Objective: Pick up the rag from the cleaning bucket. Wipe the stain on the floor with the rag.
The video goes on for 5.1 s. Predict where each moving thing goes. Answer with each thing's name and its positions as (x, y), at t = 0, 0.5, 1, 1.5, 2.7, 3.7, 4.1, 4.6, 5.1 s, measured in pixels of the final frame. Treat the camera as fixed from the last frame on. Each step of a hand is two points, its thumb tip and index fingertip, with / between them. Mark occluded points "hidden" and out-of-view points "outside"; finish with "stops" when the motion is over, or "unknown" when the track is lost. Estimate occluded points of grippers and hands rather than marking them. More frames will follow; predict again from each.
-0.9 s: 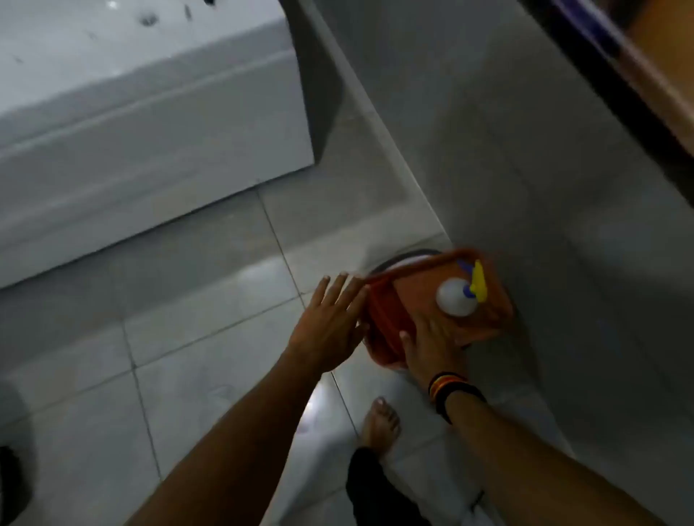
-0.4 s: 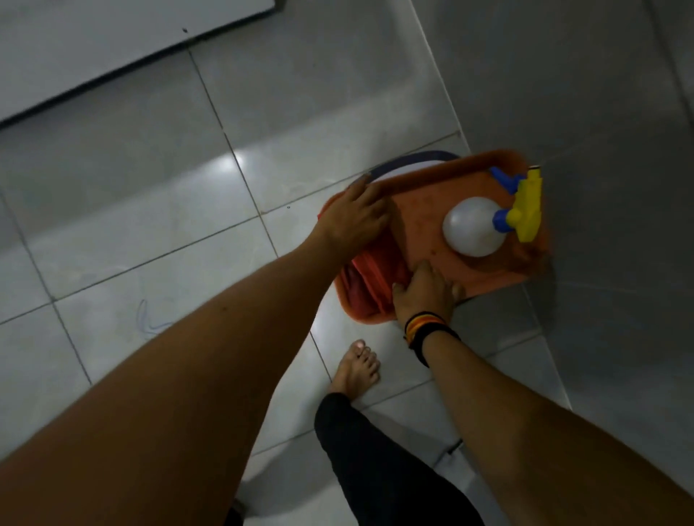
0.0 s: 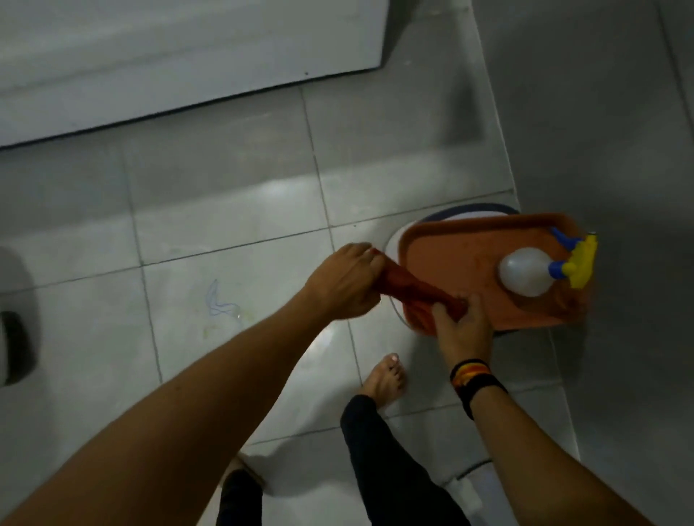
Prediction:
red rag: (418, 293) (266, 387) (284, 358) (267, 359) (251, 291) (211, 299) (224, 340) (243, 356) (205, 377)
left hand: (379, 285)/(375, 269) (254, 405)/(254, 404) (248, 401)/(198, 384) (237, 394)/(187, 376) (226, 377)/(175, 355) (226, 378)/(175, 356) (226, 379)/(177, 356) (219, 378)/(189, 364) (229, 389)/(206, 352)
right hand: (437, 306)/(448, 301) (272, 351)/(275, 342) (272, 356)/(287, 333) (264, 367)/(259, 346) (243, 292)/(245, 271) (200, 303)/(197, 285) (219, 345)/(210, 329) (231, 334)/(245, 315) (208, 382)/(219, 374)

